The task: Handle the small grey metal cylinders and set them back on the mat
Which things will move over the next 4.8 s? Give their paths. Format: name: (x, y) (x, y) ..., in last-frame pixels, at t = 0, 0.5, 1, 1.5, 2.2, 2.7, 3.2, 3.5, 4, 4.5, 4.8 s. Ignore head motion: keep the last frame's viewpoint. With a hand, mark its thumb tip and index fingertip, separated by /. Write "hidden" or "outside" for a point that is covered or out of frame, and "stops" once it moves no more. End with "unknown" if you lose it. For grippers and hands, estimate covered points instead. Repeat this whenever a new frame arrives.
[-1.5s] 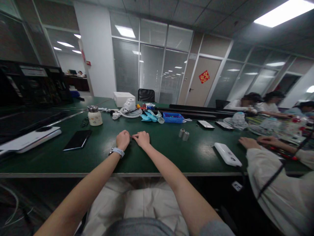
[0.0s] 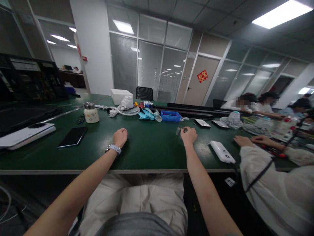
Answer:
small grey metal cylinder: (179, 131) (179, 130) (180, 130) (163, 129) (135, 131) (134, 130) (135, 131) (157, 129) (164, 128) (177, 129) (178, 130)
left hand: (124, 132)/(128, 135) (125, 132)/(128, 135) (125, 132)/(129, 135) (126, 132)/(129, 135) (133, 128)/(133, 127) (129, 127)/(128, 128) (129, 131)/(128, 131) stops
right hand: (184, 129)/(185, 128) (178, 130)/(182, 130) (177, 129)/(182, 130) (161, 130)/(165, 127) (131, 132)/(133, 130) (131, 133)/(135, 131) (133, 134)/(138, 132) (154, 131)/(159, 129) (162, 129)/(165, 125) (165, 131)/(171, 126) (167, 129)/(170, 124)

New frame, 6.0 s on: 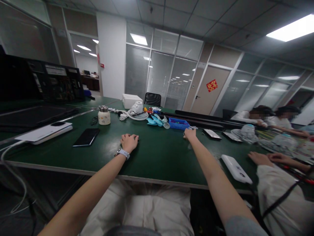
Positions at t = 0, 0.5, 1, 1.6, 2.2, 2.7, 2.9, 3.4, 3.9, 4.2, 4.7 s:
small grey metal cylinder: hidden (188, 136) (190, 136) (194, 136) (194, 139) stops
tiny dark metal part: (139, 140) (139, 140) (139, 140) (139, 140) (139, 140) (139, 140) (139, 140) (143, 138) (196, 134) stops
left hand: (138, 136)/(137, 137) (139, 136)/(137, 137) (139, 137)/(137, 138) (139, 137)/(137, 137) (138, 137)/(136, 137) (132, 135)/(135, 136) (129, 136)/(133, 137) (131, 137)/(134, 138) stops

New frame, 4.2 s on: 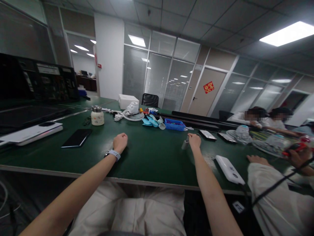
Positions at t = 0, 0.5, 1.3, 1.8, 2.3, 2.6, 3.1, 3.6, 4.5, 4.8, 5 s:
small grey metal cylinder: (185, 145) (185, 145) (185, 145) (185, 144) (147, 138) (142, 139) (144, 140) (148, 138) (180, 139) (192, 145) (190, 145)
tiny dark metal part: (188, 134) (189, 134) hidden hidden hidden hidden hidden (132, 141) stops
left hand: (125, 138)/(128, 140) (126, 138)/(129, 140) (127, 138)/(130, 140) (127, 139)/(130, 141) (138, 136)/(141, 134) (141, 136)/(142, 134) (133, 139)/(132, 135) (129, 134)/(129, 134) (130, 135)/(130, 136) (129, 135)/(130, 135) (127, 134)/(129, 134)
right hand: (189, 135)/(188, 134) (190, 134)/(189, 135) (197, 133)/(196, 133) (182, 145)/(184, 140) (144, 141)/(147, 137) (137, 143)/(139, 138) (139, 143)/(144, 139) (148, 136)/(147, 138) (175, 139)/(179, 137) (189, 144)/(194, 143) (186, 139)/(195, 135)

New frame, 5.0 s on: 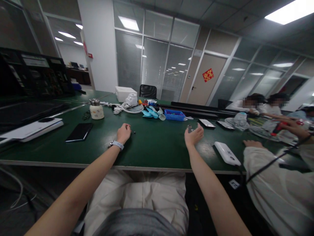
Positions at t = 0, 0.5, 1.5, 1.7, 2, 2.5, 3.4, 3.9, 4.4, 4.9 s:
small grey metal cylinder: (189, 128) (189, 128) (189, 128) (189, 128) (189, 128) (189, 127) (142, 128) (139, 131) stops
left hand: (129, 126)/(130, 126) (127, 126)/(129, 126) (128, 127)/(129, 126) (128, 127)/(129, 126) (129, 127)/(130, 126) (129, 128)/(129, 126) (140, 127)/(140, 127) (135, 124)/(140, 126) (136, 123)/(140, 127) (135, 122)/(138, 126)
right hand: (186, 128)/(195, 124) (131, 132)/(133, 132) unknown

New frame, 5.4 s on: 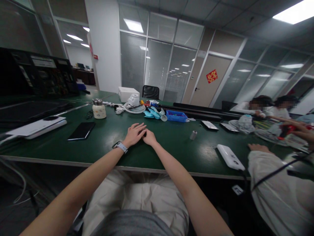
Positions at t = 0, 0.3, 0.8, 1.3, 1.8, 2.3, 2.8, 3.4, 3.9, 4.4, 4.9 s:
small grey metal cylinder: (144, 134) (143, 132) (146, 131) (150, 128) (155, 129) (153, 132) (155, 134) (153, 133) stops
left hand: (145, 131)/(147, 126) (142, 128)/(142, 122) (141, 131)/(141, 130) (136, 125)/(134, 126) stops
right hand: (141, 135)/(141, 130) (140, 135)/(142, 131) (143, 133)/(146, 131) (150, 125)/(149, 127) (158, 124)/(151, 127) (159, 124)/(152, 127) (150, 128)/(151, 126) (150, 131)/(151, 126) (149, 131)/(151, 127) (146, 133)/(150, 127) (148, 136)/(149, 131)

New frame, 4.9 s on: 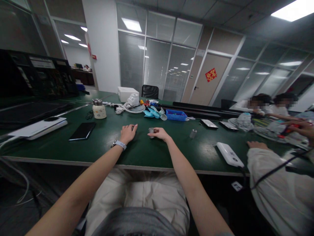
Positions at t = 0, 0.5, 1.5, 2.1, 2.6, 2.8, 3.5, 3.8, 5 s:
small grey metal cylinder: (151, 132) (153, 132) (153, 128) (154, 128) (155, 127) stops
right hand: (149, 135)/(150, 131) (150, 133)/(152, 128) (154, 126)/(150, 126) (154, 125)/(150, 127) (156, 123)/(151, 125) (156, 123)/(151, 125) (155, 123)/(151, 123) (156, 122)/(152, 123) (154, 124)/(157, 121)

